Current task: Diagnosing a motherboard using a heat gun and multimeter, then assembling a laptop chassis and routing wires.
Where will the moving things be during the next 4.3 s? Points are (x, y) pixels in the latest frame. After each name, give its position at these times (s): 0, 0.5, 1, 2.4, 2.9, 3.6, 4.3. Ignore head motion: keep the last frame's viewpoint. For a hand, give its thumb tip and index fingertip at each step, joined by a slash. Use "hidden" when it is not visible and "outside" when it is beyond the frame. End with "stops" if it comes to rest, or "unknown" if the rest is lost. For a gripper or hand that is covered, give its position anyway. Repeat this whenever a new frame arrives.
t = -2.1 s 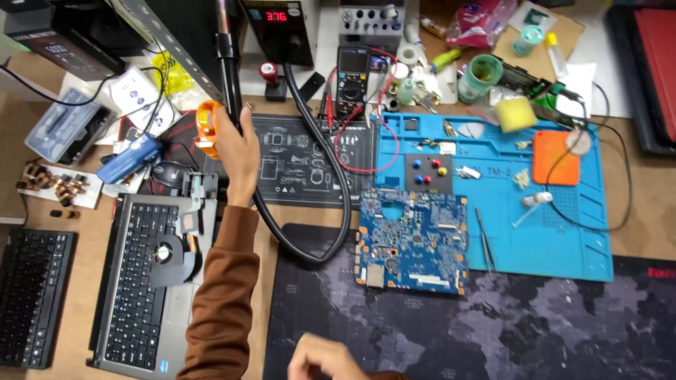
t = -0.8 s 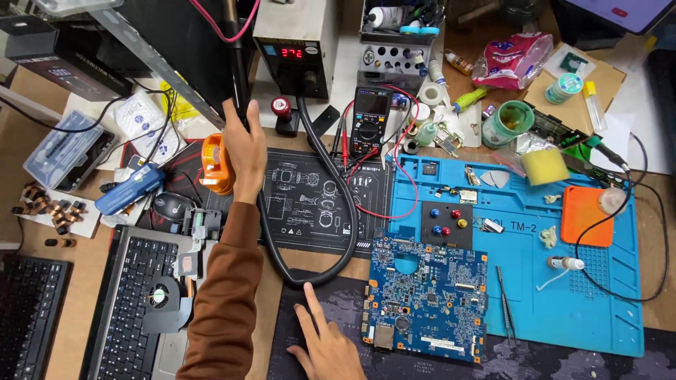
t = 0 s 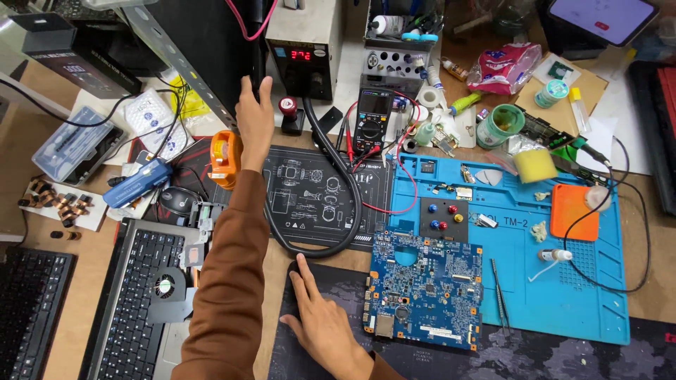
black heat gun with hose: (258, 61) (265, 97) (297, 135) stops
small white bottle: (555, 254) (555, 254) (555, 254) (640, 257) stops
crumpled cleaning wad: (540, 230) (540, 230) (540, 230) (540, 230) (537, 229) (477, 245) (431, 244)
left hand: (264, 79)/(250, 74) (272, 183)/(254, 156) (351, 228)/(348, 211) (476, 281)/(481, 270) (463, 275)/(469, 263) (374, 247)/(376, 228) (365, 244)/(372, 233)
right hand: (282, 319)/(292, 272) (289, 320)/(292, 280) (422, 306)/(422, 285) (640, 267)/outside (536, 246)/(537, 234) (485, 255)/(484, 242) (438, 248)/(434, 244)

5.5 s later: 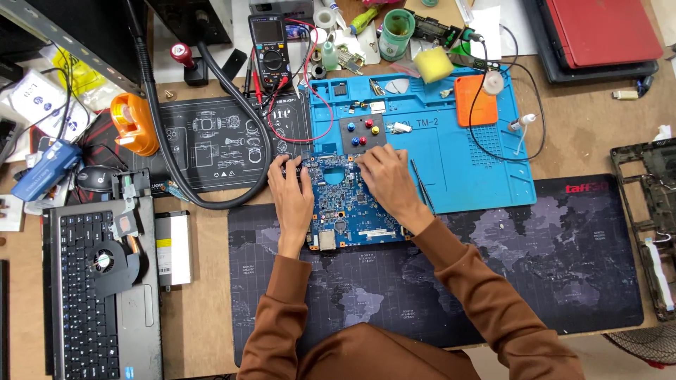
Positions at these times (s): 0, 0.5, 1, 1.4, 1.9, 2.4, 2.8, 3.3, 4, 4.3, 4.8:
left hand: (301, 169)/(300, 161) (301, 169)/(300, 162) (301, 169)/(300, 161) (301, 169)/(300, 161) (300, 170)/(299, 161) (301, 169)/(300, 161) (302, 170)/(300, 161) (301, 170)/(300, 161) (279, 162)/(277, 154) (255, 168)/(245, 152) (258, 169)/(255, 151)
right hand: (360, 161)/(359, 161) (361, 158)/(361, 160) (362, 158)/(364, 159) (365, 159)/(371, 163) (367, 157)/(369, 159) (362, 158)/(364, 159) (361, 154)/(362, 156) (368, 159)/(366, 159) (435, 149)/(432, 144) (377, 139)/(385, 149) (252, 98)/(247, 97)

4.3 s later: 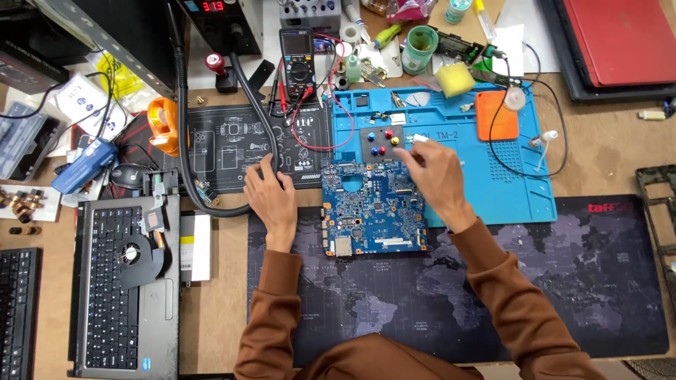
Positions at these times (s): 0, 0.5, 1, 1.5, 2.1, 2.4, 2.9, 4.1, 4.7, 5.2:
red multimeter probe: (283, 97) (283, 97) (279, 81) (275, 73) (254, 53) (289, 54) (354, 139) (449, 183) (418, 177) (405, 187)
black multimeter probe: (274, 94) (274, 94) (273, 85) (270, 77) (252, 59) (285, 58) (348, 134) (280, 190) (349, 168) (356, 165)
left hand: (279, 174)/(271, 158) (281, 175)/(280, 158) (284, 177)/(280, 159) (286, 177)/(280, 160) (285, 176)/(281, 157) (284, 177)/(281, 159) (302, 180)/(296, 170) (286, 192)/(289, 174) (361, 171)/(364, 161) (366, 164)/(370, 160)
right hand: (400, 151)/(406, 161) (280, 107)/(276, 106) (272, 99)/(271, 96) (276, 98)/(276, 89) (265, 70)/(255, 67) (299, 79)/(290, 77) (352, 152)/(346, 140) (439, 192)/(439, 187) (412, 180)/(407, 168) (399, 185)/(401, 180)

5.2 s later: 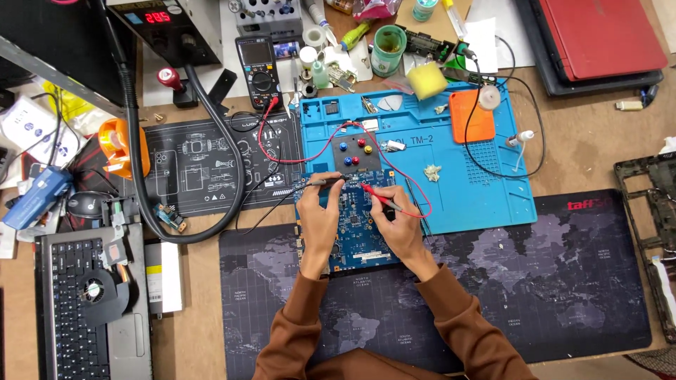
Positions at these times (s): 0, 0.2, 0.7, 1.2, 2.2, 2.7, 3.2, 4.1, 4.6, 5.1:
red multimeter probe: (380, 197) (380, 195) (377, 197) (379, 197) (348, 219) (311, 184) (287, 152) stops
black multimeter probe: (325, 182) (327, 181) (330, 181) (331, 179) (336, 193) (302, 179) (286, 144) stops
metal tweezers: (416, 204) (416, 204) (416, 204) (416, 204) (411, 203) (424, 184) (389, 82) (290, 9) stops
left hand: (337, 179)/(340, 174) (339, 179)/(342, 174) (341, 179)/(343, 174) (344, 178)/(347, 175) (346, 189)/(358, 197) (311, 177)/(324, 183) (306, 154)/(302, 142) (293, 151)/(298, 141) stops
right hand: (373, 197)/(375, 192) (374, 196)/(376, 192) (372, 198)/(374, 193) (371, 197)/(371, 194) (418, 218)/(421, 200) (428, 191)/(415, 173) (379, 87)/(377, 73) (285, 16)/outside (287, 10)/(286, 0) (287, 10)/(290, 6)

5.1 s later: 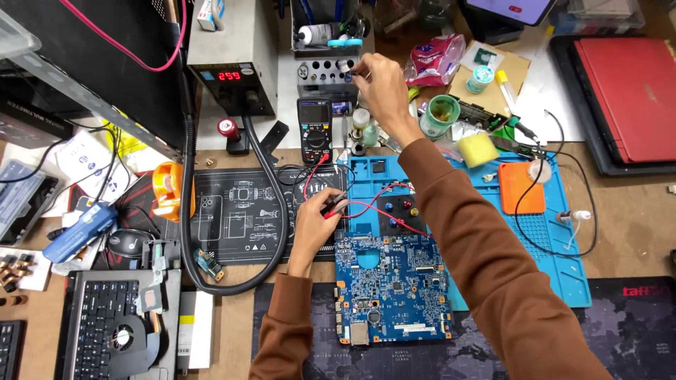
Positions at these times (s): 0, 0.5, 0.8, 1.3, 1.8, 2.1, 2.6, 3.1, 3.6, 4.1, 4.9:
red multimeter probe: (334, 210) (330, 207) (333, 223) (464, 308) (597, 317) (494, 235) (467, 186) stops
black multimeter probe: (334, 202) (329, 202) (334, 214) (447, 308) (360, 279) (407, 208) (411, 164) stops
left hand: (345, 205)/(345, 200) (345, 204)/(340, 198) (366, 225)/(353, 215) (452, 316)/(464, 304) (352, 279)/(358, 275) (409, 209)/(408, 206) (423, 172)/(415, 161) (424, 173)/(416, 163) (424, 173)/(417, 162) stops
right hand: (352, 76)/(355, 73) (405, 119)/(410, 122) (415, 259)/(424, 279) (448, 322)/(444, 313) (567, 315)/(555, 305) (503, 241)/(489, 224) (463, 184)/(459, 178) (461, 187)/(459, 185) stops

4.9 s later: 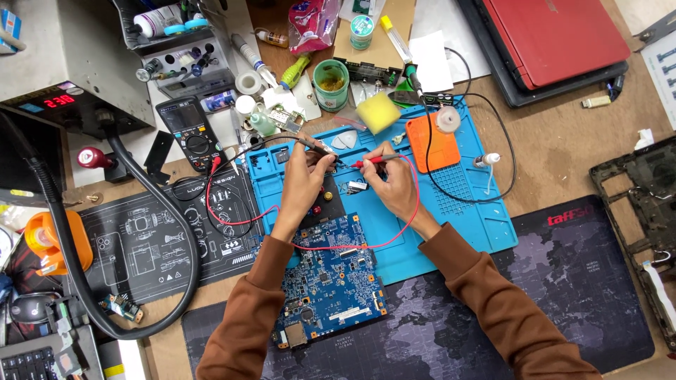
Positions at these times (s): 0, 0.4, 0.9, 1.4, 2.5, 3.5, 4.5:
red multimeter probe: (375, 160) (375, 160) (374, 161) (370, 163) (370, 161) (372, 160) (378, 178)
black multimeter probe: (315, 148) (316, 148) (312, 148) (312, 150) (310, 149) (315, 149) (253, 223)
left hand: (331, 155)/(322, 147) (331, 155)/(322, 148) (327, 155)/(319, 147) (326, 157)/(318, 148) (324, 157)/(316, 149) (328, 155)/(321, 148) (270, 226)/(267, 220)
right hand: (365, 161)/(364, 160) (366, 161)/(364, 160) (365, 162)/(362, 160) (361, 164)/(359, 162) (360, 161)/(357, 158) (364, 159)/(360, 157) (367, 184)/(358, 180)

